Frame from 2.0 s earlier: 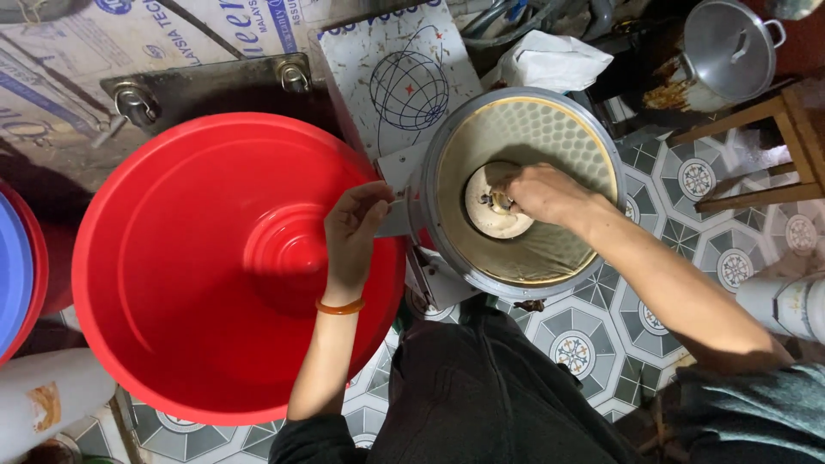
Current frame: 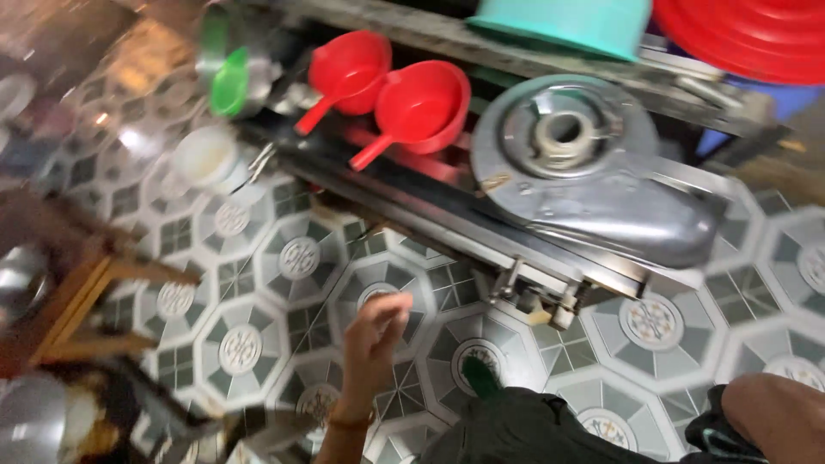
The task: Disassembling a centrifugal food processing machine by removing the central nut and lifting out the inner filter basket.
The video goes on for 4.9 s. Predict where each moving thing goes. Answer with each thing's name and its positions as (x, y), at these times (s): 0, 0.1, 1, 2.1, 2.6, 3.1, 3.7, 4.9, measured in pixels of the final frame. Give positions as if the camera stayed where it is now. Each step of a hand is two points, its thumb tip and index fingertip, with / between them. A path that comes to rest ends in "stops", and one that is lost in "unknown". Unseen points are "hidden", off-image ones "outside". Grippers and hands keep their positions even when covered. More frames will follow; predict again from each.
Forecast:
small metal spindle nut: hidden hidden (442, 217) outside outside outside outside outside
left hand: (405, 314)/(409, 301) (447, 268)/(449, 254) (442, 224)/(439, 215) outside outside unknown

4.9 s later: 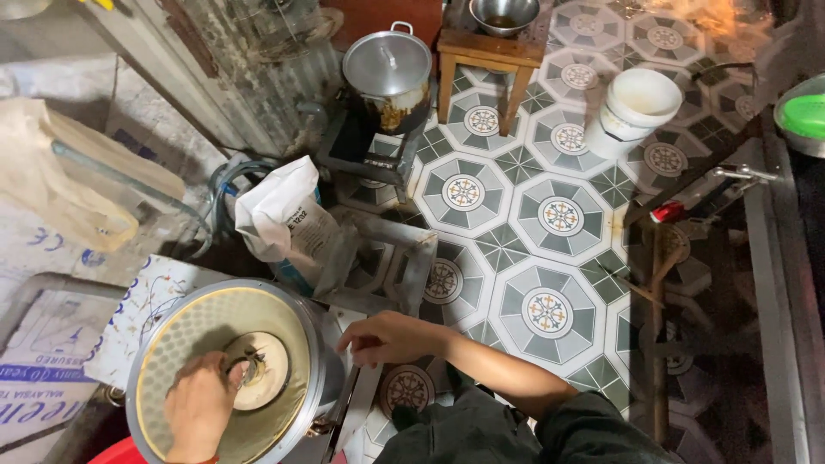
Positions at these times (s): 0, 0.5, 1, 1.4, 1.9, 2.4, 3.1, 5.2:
left hand: (239, 370)/(228, 363) (237, 372)/(239, 358) (241, 361)/(250, 361) (170, 405)/(172, 387) (152, 456)/(148, 440) (172, 439)/(171, 424) (179, 445)/(178, 430) (183, 462)/(165, 451)
right hand: (354, 357)/(339, 356) (344, 364)/(333, 361) (326, 362)/(313, 354) (262, 344)/(213, 348) (267, 344)/(215, 333) (248, 350)/(176, 337) (248, 339)/(195, 341) (226, 360)/(198, 355)

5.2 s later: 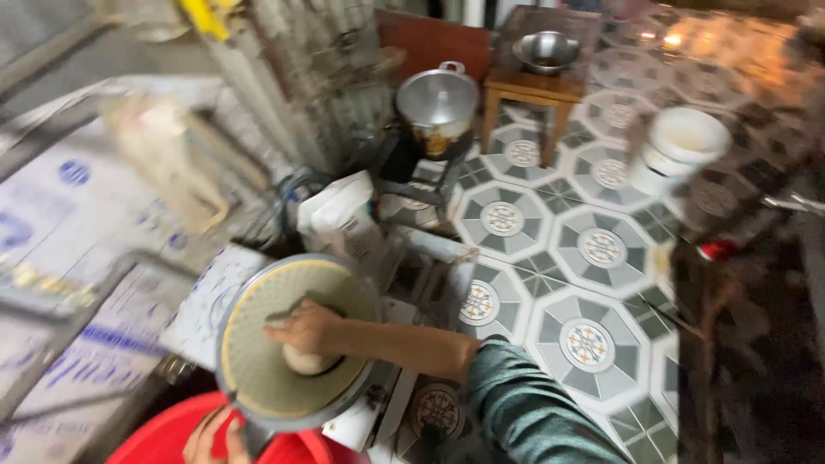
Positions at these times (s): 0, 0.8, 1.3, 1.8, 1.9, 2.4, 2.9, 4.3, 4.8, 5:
left hand: (245, 424)/(232, 409) outside outside unknown
right hand: (286, 340)/(264, 332) (298, 314)/(298, 308) (323, 313)/(316, 276) (756, 409)/(769, 384) outside outside outside outside unknown

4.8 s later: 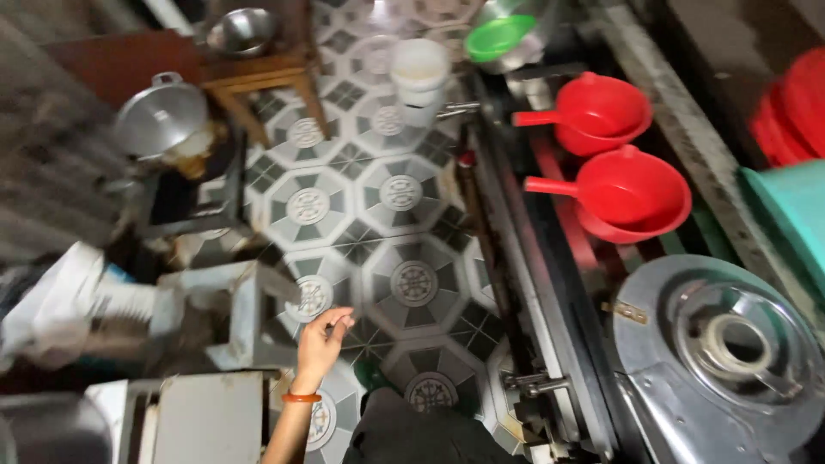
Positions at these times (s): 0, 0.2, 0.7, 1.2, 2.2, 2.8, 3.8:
metal socket wrench: (673, 457) (556, 458) (193, 458) outside outside outside outside
left hand: (345, 321)/(353, 313) (334, 330)/(340, 320) (202, 452)/(207, 440) outside outside outside outside

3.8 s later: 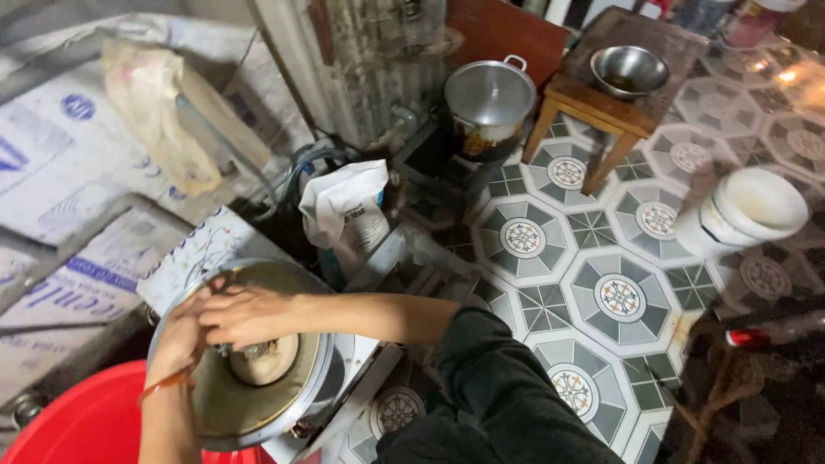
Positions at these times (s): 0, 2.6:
metal socket wrench: (239, 343) (195, 293)
left hand: (206, 293)/(219, 282) (163, 366)/(151, 351)
right hand: (237, 345)/(213, 337) (209, 319)/(215, 320)

